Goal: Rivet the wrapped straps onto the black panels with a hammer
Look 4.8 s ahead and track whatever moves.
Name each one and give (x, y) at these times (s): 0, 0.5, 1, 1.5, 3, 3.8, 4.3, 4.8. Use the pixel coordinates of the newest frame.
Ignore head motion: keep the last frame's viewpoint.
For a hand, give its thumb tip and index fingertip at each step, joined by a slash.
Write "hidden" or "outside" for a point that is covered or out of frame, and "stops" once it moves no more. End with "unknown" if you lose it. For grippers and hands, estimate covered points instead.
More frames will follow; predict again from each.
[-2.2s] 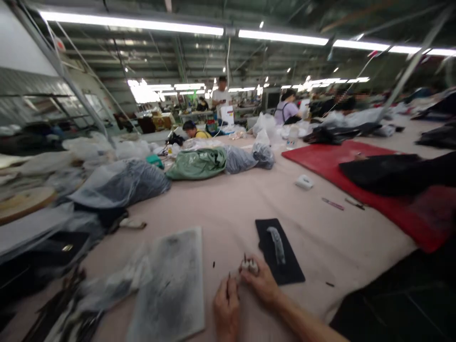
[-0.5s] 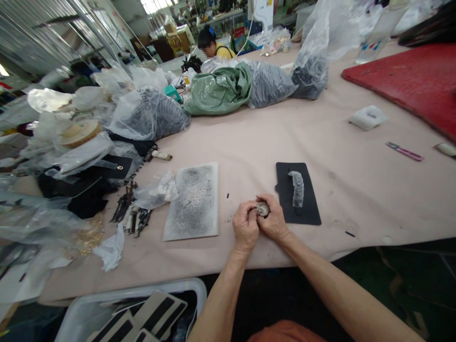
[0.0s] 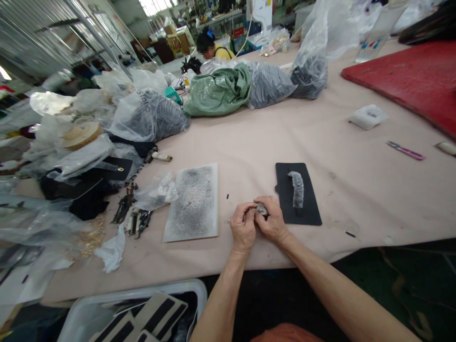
white-wrapped metal punch tools: (261, 210) (263, 211) (263, 211) (263, 212) (226, 233) (246, 220) (214, 209) (172, 208)
thin dark metal punch: hidden hidden hidden hidden hidden (216, 238) (195, 243) (149, 245)
left hand: (252, 210)/(255, 207) (256, 213)/(260, 210) (257, 214)/(261, 210) (256, 213)/(260, 210) (216, 234)/(219, 226) (218, 232)/(224, 233) (196, 238)/(204, 239) (147, 242)/(157, 238)
right hand: (257, 213)/(254, 204) (259, 214)/(256, 210) (259, 215)/(255, 209) (257, 215)/(251, 207) (221, 236)/(218, 230) (236, 209)/(242, 206) (206, 208)/(210, 202) (176, 208)/(177, 204)

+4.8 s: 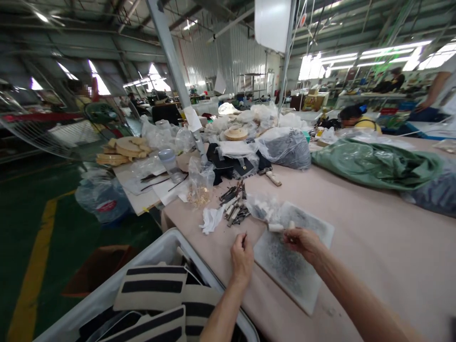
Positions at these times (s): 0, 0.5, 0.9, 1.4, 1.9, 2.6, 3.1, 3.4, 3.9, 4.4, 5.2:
white-wrapped metal punch tools: (281, 229) (272, 221) (274, 219) (294, 238) (292, 246) (293, 244) (290, 243) (288, 245) (248, 230) (235, 207) hidden
thin dark metal punch: (244, 239) (262, 226) (267, 223) (243, 194) hidden hidden hidden hidden hidden hidden hidden
left hand: (247, 237)/(250, 239) (269, 226)/(266, 226) (272, 223)/(273, 222) (245, 210)/(250, 204) (262, 194)/(260, 195) (245, 204)/(244, 207) (256, 227)/(256, 221) (247, 232)/(245, 232) (254, 228)/(252, 229) (235, 191)/(234, 196) (245, 218)/(245, 214)
right hand: (286, 233)/(287, 231) (274, 224)/(275, 219) (273, 218)/(275, 219) (287, 233)/(291, 232) (285, 243)/(289, 241) (288, 241)/(292, 238) (283, 243)/(288, 239) (282, 245)/(286, 240) (248, 242)/(245, 232) (242, 214)/(245, 203) (282, 249)/(285, 238)

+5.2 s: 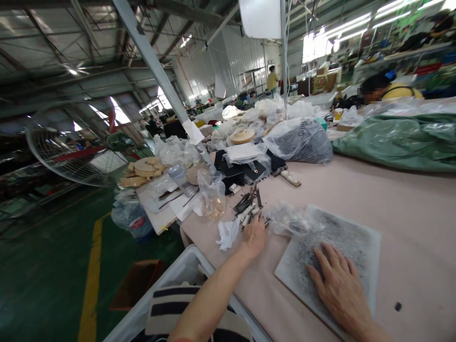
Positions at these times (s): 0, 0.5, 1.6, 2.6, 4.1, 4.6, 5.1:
small clear plastic bag: (294, 220) (294, 220) (294, 220) (294, 220) (232, 178) (237, 192) (239, 191)
small black punch tip: (398, 307) (398, 307) (398, 307) (398, 299) hidden hidden (409, 301)
left hand: (265, 229)/(264, 224) (256, 214)/(256, 210) (256, 228)/(256, 230) (260, 231)/(262, 233) (234, 185)/(236, 181) (240, 196)/(239, 188) (256, 229)/(248, 225)
right hand: (313, 266)/(315, 251) (313, 265)/(315, 250) (318, 264)/(317, 247) (411, 309)/(395, 300) unknown

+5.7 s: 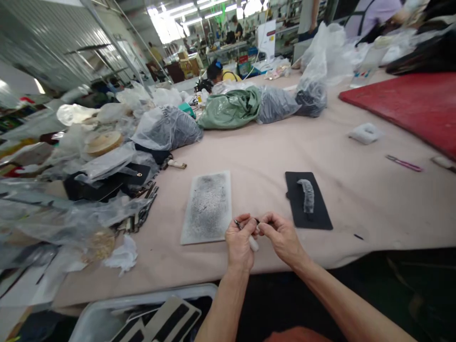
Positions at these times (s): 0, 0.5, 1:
white-handled metal punch: (252, 239) (274, 232) (291, 240)
left hand: (258, 219)/(248, 216) (290, 230)/(274, 223) (309, 237)/(296, 233)
right hand: (261, 223)/(264, 228) (291, 237)/(287, 223) (404, 251)/(388, 243)

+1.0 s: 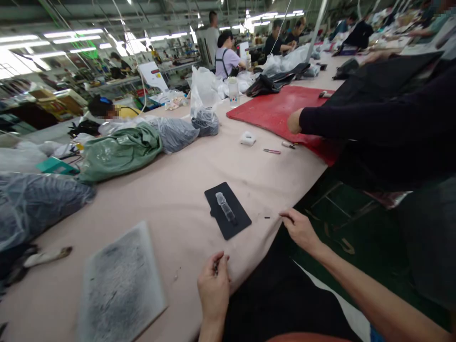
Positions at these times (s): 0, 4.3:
worn white punching board: (121, 288) (174, 239)
right hand: (282, 217)/(276, 217) (213, 242)/(205, 229)

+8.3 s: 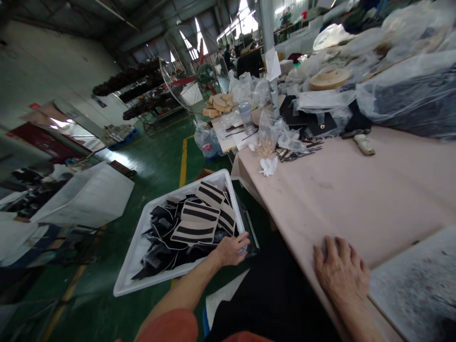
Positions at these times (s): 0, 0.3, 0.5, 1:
white plastic bin of panels: (182, 233) (167, 230) (160, 228) (156, 215)

